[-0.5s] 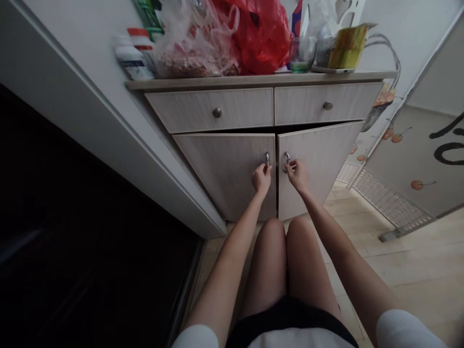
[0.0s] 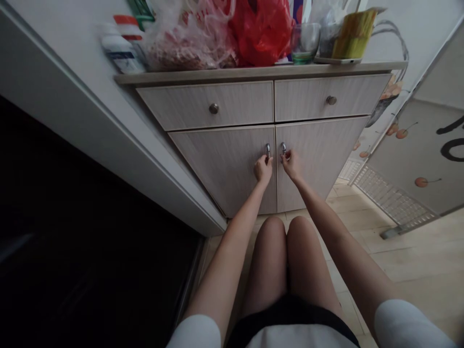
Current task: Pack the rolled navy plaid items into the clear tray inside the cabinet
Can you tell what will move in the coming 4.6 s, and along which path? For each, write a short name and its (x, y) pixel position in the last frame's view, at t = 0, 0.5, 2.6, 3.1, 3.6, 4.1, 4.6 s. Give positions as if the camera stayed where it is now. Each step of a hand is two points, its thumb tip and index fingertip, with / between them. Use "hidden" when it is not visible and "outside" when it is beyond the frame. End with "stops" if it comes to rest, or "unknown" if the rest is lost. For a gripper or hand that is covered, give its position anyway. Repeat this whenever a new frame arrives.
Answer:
left wood-grain cabinet door: (233, 170) (233, 169) (233, 172) (233, 172) (233, 172) (232, 171) (230, 182)
right wood-grain cabinet door: (315, 162) (314, 162) (315, 165) (315, 165) (315, 165) (313, 164) (327, 170)

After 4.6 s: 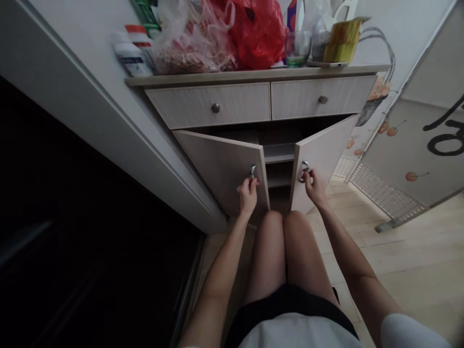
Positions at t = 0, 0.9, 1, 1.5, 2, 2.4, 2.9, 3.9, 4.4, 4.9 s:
left wood-grain cabinet door: (231, 176) (168, 206) (166, 205) (158, 201) stops
right wood-grain cabinet door: (320, 164) (380, 181) (382, 181) (385, 174) stops
clear plastic tray: (279, 147) (279, 147) (279, 147) (279, 147) (283, 141) (282, 142) (288, 146) (284, 190) stops
left hand: (255, 179)/(257, 183) (127, 246)/(145, 236) (122, 250)/(135, 235) (224, 198)/(221, 195) (265, 147)/(267, 149) (263, 147)/(266, 151) (266, 158)/(268, 160) (257, 197)/(254, 193) unknown
right hand: (306, 173)/(303, 174) (432, 199)/(421, 207) (437, 201)/(424, 206) (359, 179)/(360, 172) (302, 145)/(301, 144) (302, 142)/(300, 143) (314, 152)/(313, 155) (313, 204)/(311, 207) (314, 160)/(314, 158) (310, 153)/(312, 147)

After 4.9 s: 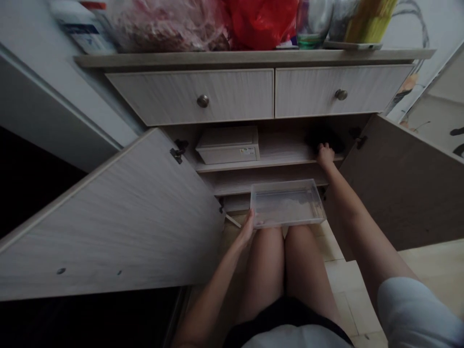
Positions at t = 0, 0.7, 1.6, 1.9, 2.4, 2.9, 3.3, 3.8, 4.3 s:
rolled black-navy plaid umbrella: (318, 141) (304, 154) (282, 193) stops
rolled blue plaid umbrella: hidden (324, 139) (324, 139) (324, 139) (326, 139) (327, 141) (308, 149) (290, 208) (287, 203)
right hand: (317, 155)/(319, 149) (316, 163)/(316, 157) (306, 194)/(297, 188) (302, 189)/(300, 178) (322, 156)/(325, 147) (318, 153)/(326, 147) (324, 152)/(326, 152) (314, 203)/(310, 197) (309, 206)/(304, 202)

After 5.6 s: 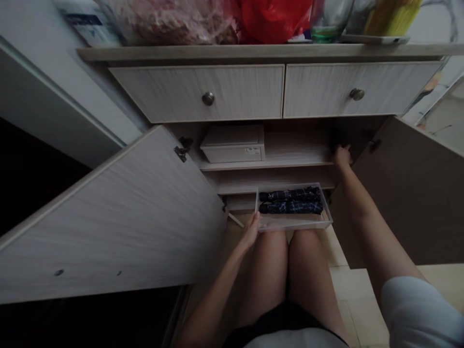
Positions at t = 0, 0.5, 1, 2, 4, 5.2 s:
clear plastic tray: hidden (293, 208) (294, 208) (293, 208) (300, 206) (314, 172)
rolled black-navy plaid umbrella: hidden (290, 196) (291, 196) (290, 197) (299, 195) (315, 161)
rolled blue plaid umbrella: hidden (291, 209) (292, 208) (292, 210) (300, 208) (317, 173)
rolled plain navy umbrella: (338, 141) (323, 157) (294, 225) (293, 223) (302, 220) (318, 183)
white plastic drawer housing box: (233, 144) (233, 144) (233, 144) (233, 144) (241, 155) (253, 172)
right hand: (326, 150)/(333, 149) (342, 160)/(342, 160) (321, 215)/(319, 211) (323, 199)/(314, 200) (331, 201)/(323, 202) (340, 162)/(329, 169)

